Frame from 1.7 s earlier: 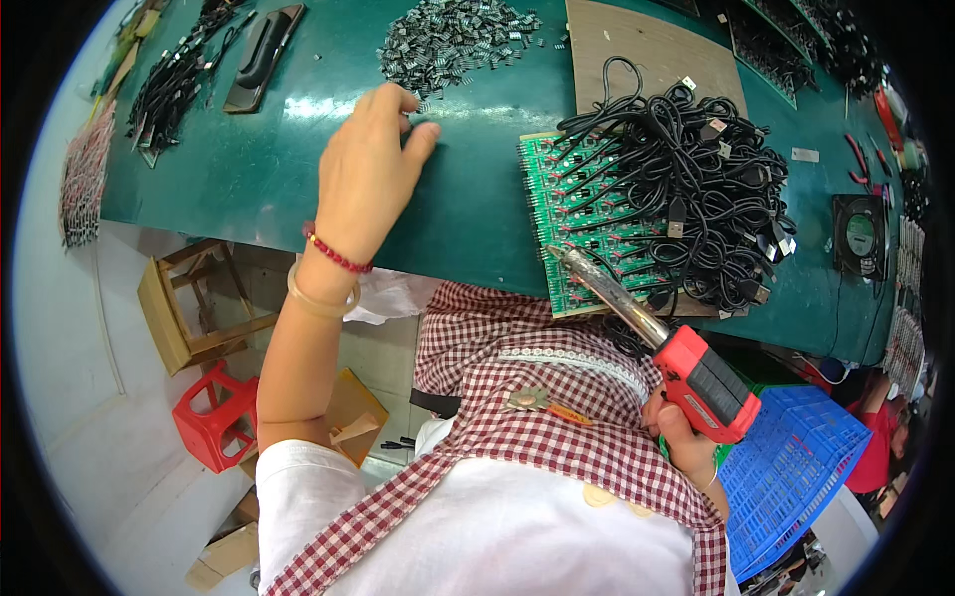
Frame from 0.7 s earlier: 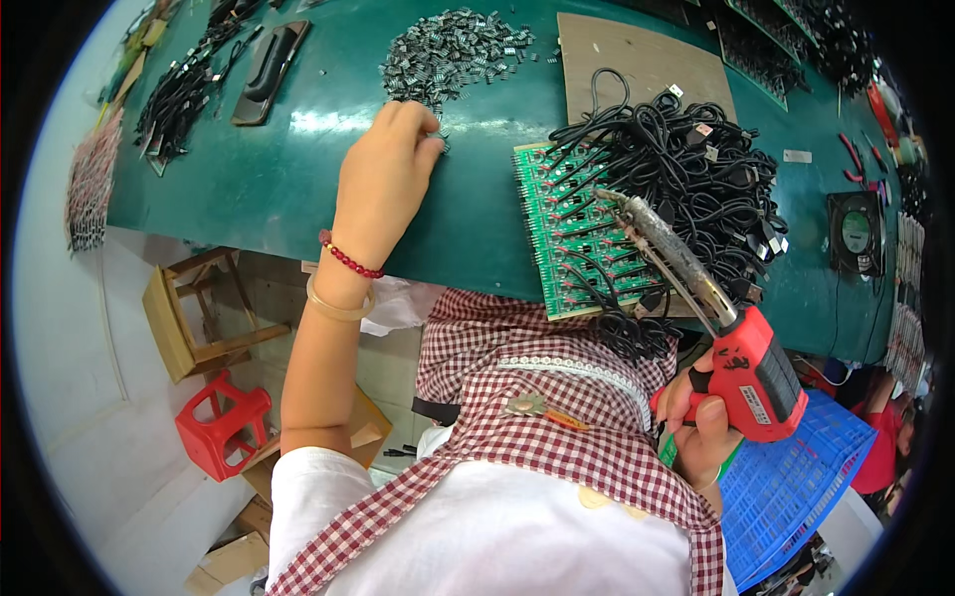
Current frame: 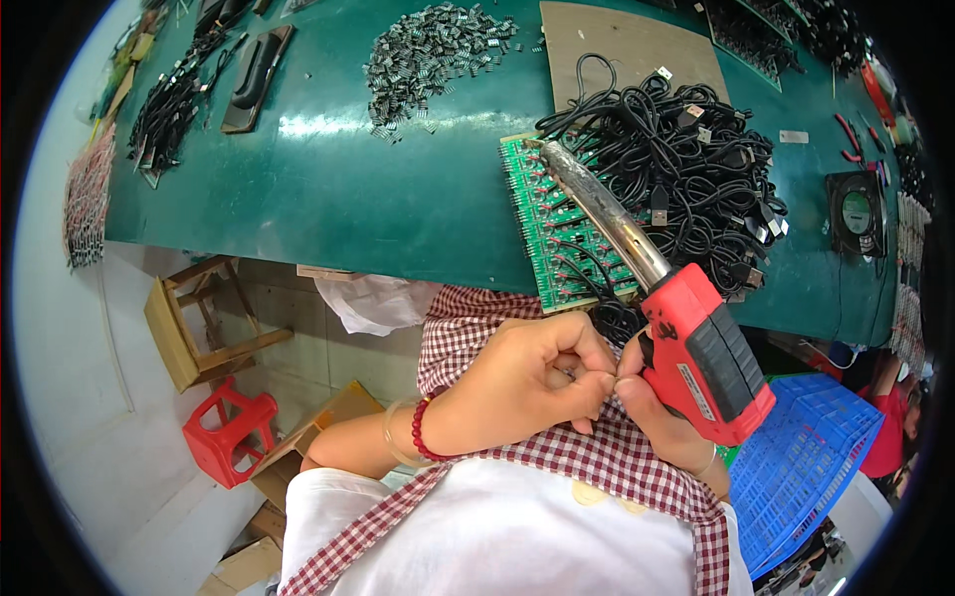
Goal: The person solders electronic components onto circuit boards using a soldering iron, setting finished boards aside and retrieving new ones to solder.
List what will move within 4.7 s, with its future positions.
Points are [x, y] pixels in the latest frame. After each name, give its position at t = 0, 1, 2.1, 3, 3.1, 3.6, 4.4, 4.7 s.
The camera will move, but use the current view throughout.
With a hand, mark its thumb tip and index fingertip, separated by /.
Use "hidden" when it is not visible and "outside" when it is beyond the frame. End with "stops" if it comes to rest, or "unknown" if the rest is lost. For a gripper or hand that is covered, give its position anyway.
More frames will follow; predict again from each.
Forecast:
red soldering gun: [683, 310] [707, 367] [687, 372] [727, 362] [744, 352] [701, 303] [735, 339] [706, 373]
small black electronic component: [615, 380] [531, 264] [537, 268] hidden hidden hidden hidden hidden
small black electronic component: hidden hidden hidden hidden hidden [628, 376] [534, 296] [537, 292]
left hand: [605, 386]/[598, 379] [527, 272]/[519, 281] [530, 268]/[523, 280] [439, 118]/[424, 115] [435, 114]/[421, 111] [622, 365]/[610, 361] [525, 287]/[524, 295] [530, 284]/[524, 294]
right hand: [616, 389]/[625, 363] [669, 419]/[674, 378] [647, 426]/[653, 417] [693, 416]/[693, 366] [710, 407]/[705, 351] [625, 384]/[635, 377] [692, 401]/[699, 346] [668, 424]/[670, 410]

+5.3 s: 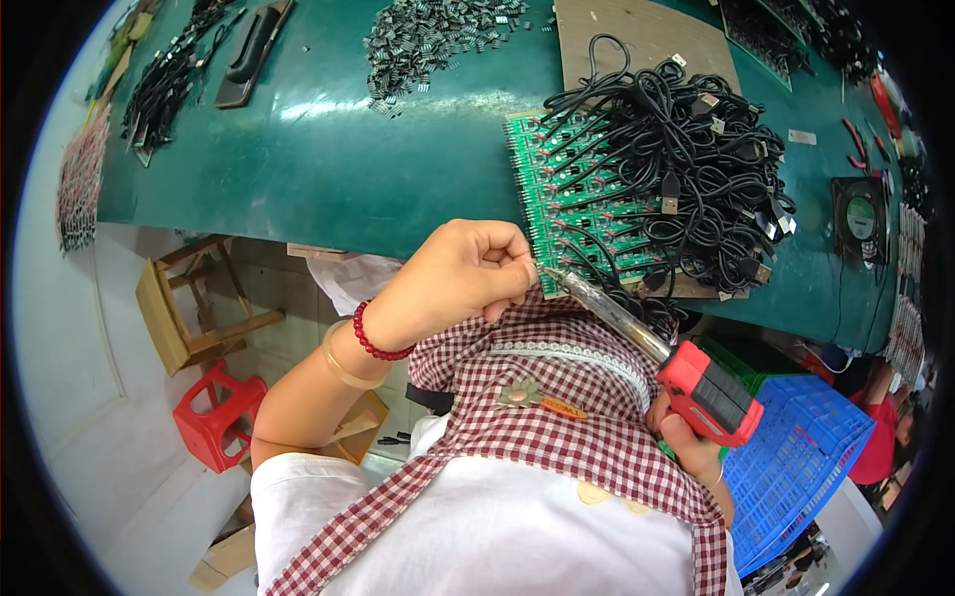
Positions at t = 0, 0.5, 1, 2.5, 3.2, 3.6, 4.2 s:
red soldering gun: [688, 372] [690, 373] [701, 374] [877, 281] [907, 329] [870, 370] [654, 279]
small black electronic component: [539, 268] [538, 270] [538, 274] hidden hidden [531, 304] [589, 363]
left hand: [535, 275]/[527, 282] [535, 274]/[528, 282] [534, 277]/[527, 285] [382, 122]/[385, 118] [470, 207]/[475, 211] [520, 293]/[519, 294] [582, 370]/[577, 365]
right hand: [648, 425]/[653, 417] [651, 427]/[655, 420] [666, 423]/[660, 414] [866, 301]/[874, 291] [897, 326]/[891, 317] [837, 407]/[839, 361] [597, 365]/[603, 342]

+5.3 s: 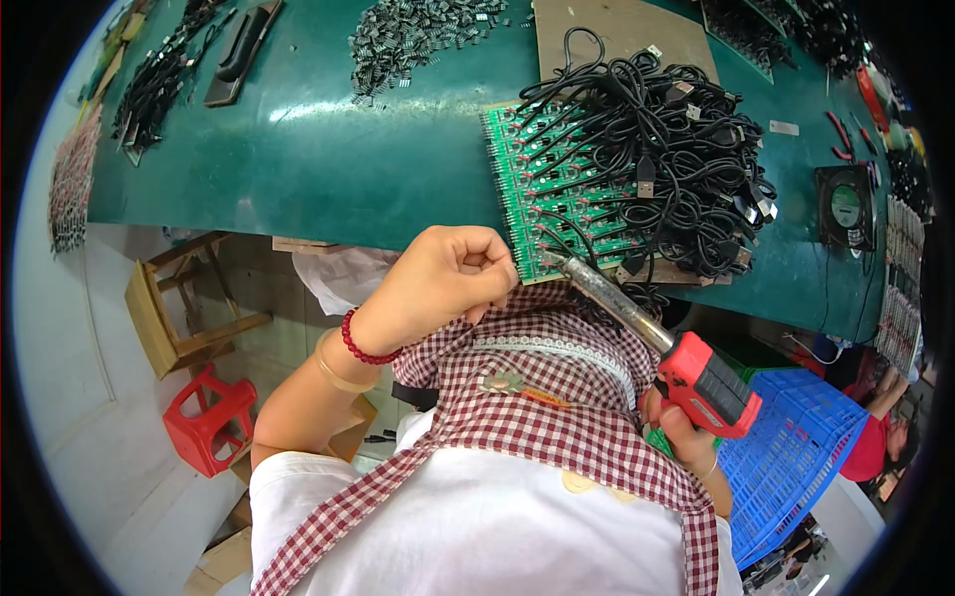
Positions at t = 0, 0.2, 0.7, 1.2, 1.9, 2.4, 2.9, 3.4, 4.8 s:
right hand: [647, 412]/[653, 395] [636, 418]/[639, 407] [634, 422]/[638, 411] [636, 420]/[637, 408] [651, 411]/[648, 386] [639, 423]/[638, 407] [653, 420]/[657, 379] [647, 415]/[640, 419] [642, 422]/[636, 421]

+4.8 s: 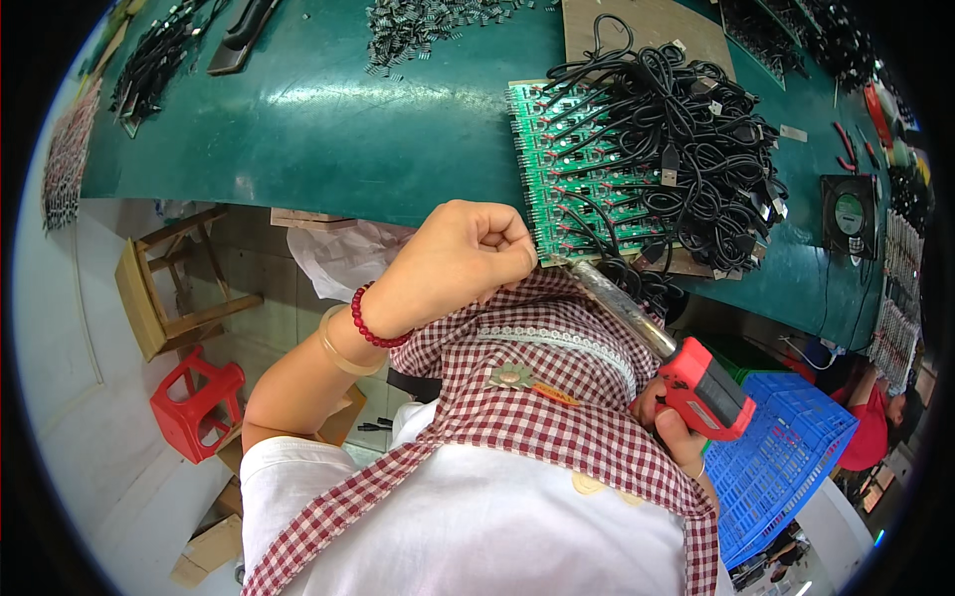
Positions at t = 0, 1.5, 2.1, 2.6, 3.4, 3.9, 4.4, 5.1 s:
red soldering gun: [688, 368] [692, 369] [683, 369] [683, 378] [675, 378] [676, 376] [697, 358] [717, 360]
right hand: [649, 416]/[641, 414] [652, 420]/[643, 414] [644, 412]/[647, 401] [638, 419]/[641, 411] [635, 419]/[637, 410] [633, 413]/[639, 406] [673, 410]/[661, 372] [692, 414]/[678, 371]

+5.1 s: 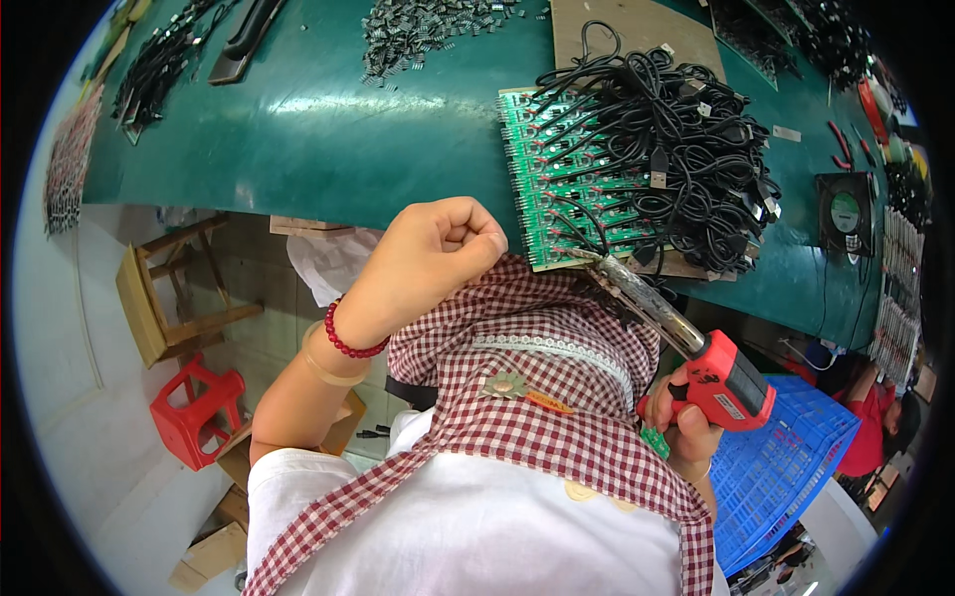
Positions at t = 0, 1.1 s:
red soldering gun: [713, 362] [919, 323]
left hand: [500, 241]/[494, 250] [519, 118]/[509, 118]
right hand: [689, 416]/[675, 374] [898, 329]/[898, 296]

